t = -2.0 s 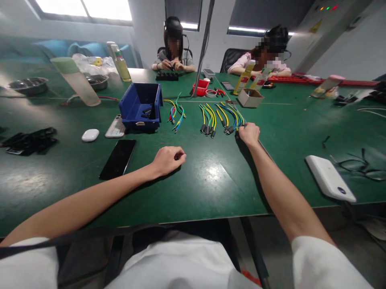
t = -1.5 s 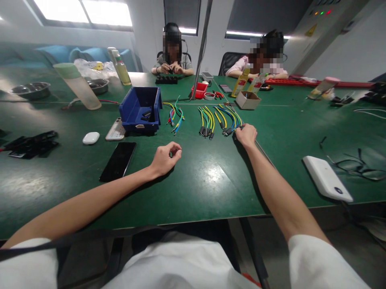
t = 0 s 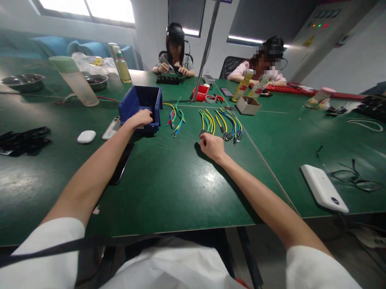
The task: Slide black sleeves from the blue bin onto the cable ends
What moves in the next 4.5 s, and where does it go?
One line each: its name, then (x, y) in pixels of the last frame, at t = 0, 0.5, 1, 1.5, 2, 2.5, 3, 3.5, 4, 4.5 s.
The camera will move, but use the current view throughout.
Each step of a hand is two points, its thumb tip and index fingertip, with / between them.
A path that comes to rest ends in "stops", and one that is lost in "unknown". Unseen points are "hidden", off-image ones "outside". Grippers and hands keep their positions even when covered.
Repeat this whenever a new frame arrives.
yellow-green cable with ring terminal: (182, 116) (182, 116) (182, 116) (182, 116) (182, 116) (182, 114) (180, 114) (179, 113) (174, 108) (171, 100)
right hand: (203, 142)/(200, 139) (197, 127)/(197, 125) (188, 109)/(190, 110) (185, 120)/(186, 116) (183, 119)/(185, 121) (187, 118)/(186, 119) (187, 115)/(187, 116) (184, 115)/(183, 117) (184, 112)/(186, 112) (185, 104)/(190, 106)

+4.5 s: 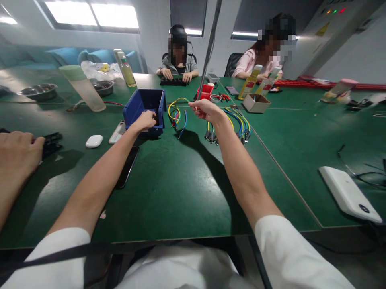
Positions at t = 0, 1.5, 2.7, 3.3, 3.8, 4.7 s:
yellow-green cable with ring terminal: (175, 102) (170, 103) (203, 124) (212, 124) (211, 123) (217, 129)
black sleeve: hidden hidden (154, 112) (166, 133) (175, 142) (182, 151)
yellow cable with ring terminal: (169, 112) (169, 111) (176, 122) stops
left hand: (152, 124)/(157, 123) (151, 124)/(158, 122) (154, 114)/(154, 110) (170, 137)/(166, 132) (179, 144)/(175, 139) (185, 154)/(184, 151)
right hand: (189, 105)/(194, 107) (176, 118)/(177, 118) (200, 142)/(203, 142) (201, 146)/(203, 145) (198, 146)/(201, 145) (196, 148)/(204, 144)

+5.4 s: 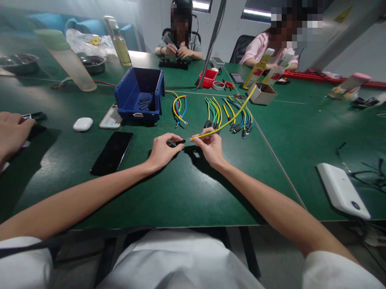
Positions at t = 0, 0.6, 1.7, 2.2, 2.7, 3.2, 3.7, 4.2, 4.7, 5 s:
left hand: (184, 144)/(183, 141) (184, 145)/(184, 142) (185, 145)/(185, 143) (184, 145)/(185, 143) (185, 146)/(186, 144) (185, 147)/(186, 144) (185, 147)/(186, 144) (185, 148)/(190, 143) (180, 146)/(190, 141) (182, 145)/(190, 140)
right hand: (193, 138)/(203, 136) (193, 139)/(202, 137) (192, 141)/(200, 138) (191, 142)/(200, 139) (191, 142)/(200, 139) (190, 143)/(197, 140) (190, 143)/(196, 141) (191, 141)/(196, 140) (194, 138)/(199, 138) (195, 137)/(199, 138)

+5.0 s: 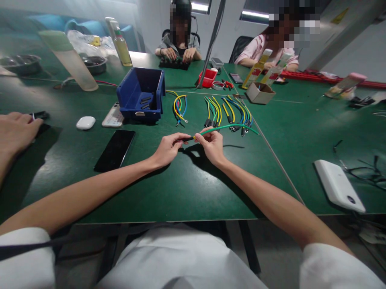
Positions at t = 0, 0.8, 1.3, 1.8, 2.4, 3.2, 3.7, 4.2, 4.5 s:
yellow-green cable with ring terminal: (227, 126) (228, 127) (226, 128) (225, 127) (222, 130) (227, 133) (225, 133) (221, 132) (219, 131)
left hand: (183, 142)/(191, 137) (187, 146)/(192, 137) (188, 147)/(192, 138) (188, 148)/(192, 138) (187, 144)/(187, 141) stops

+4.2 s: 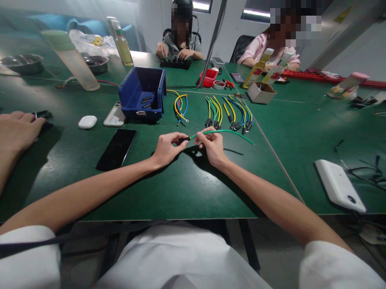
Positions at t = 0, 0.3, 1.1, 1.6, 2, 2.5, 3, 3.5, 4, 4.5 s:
right hand: (198, 132)/(202, 135) (198, 133)/(202, 134) (197, 134)/(201, 135) (196, 134)/(200, 136) (196, 135)/(200, 137) (195, 136)/(200, 138) (195, 137)/(198, 139) (194, 138)/(197, 138) (194, 138)/(196, 140) (193, 138)/(195, 140)

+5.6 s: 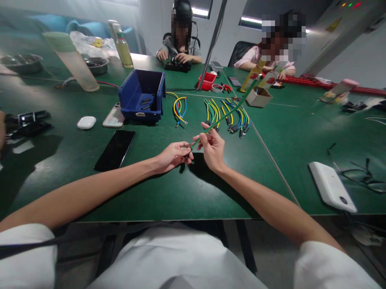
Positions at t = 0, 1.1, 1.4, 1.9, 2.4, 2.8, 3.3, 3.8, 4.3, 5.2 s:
yellow-green cable with ring terminal: (227, 115) (206, 121) (202, 122) (201, 128) (205, 126) (209, 122) (217, 119) (222, 118) (227, 113) (222, 112)
black sleeve: (188, 152) (190, 154) (191, 154) (192, 157) (198, 153) (201, 149) (209, 143) (214, 140) (222, 130) (221, 129)
left hand: (195, 151)/(192, 150) (193, 154)/(192, 151) (193, 154)/(191, 153) (190, 154)/(192, 156) (189, 156)/(192, 157) (188, 157)/(189, 160) (189, 157)/(187, 163) stops
right hand: (202, 134)/(201, 125) (196, 134)/(197, 132) (196, 134)/(197, 131) (198, 133)/(199, 129) (203, 130)/(204, 127) (208, 128)/(208, 124) (217, 124)/(218, 120) (221, 123)/(222, 120) (227, 117)/(227, 116) (224, 119)/(225, 116)

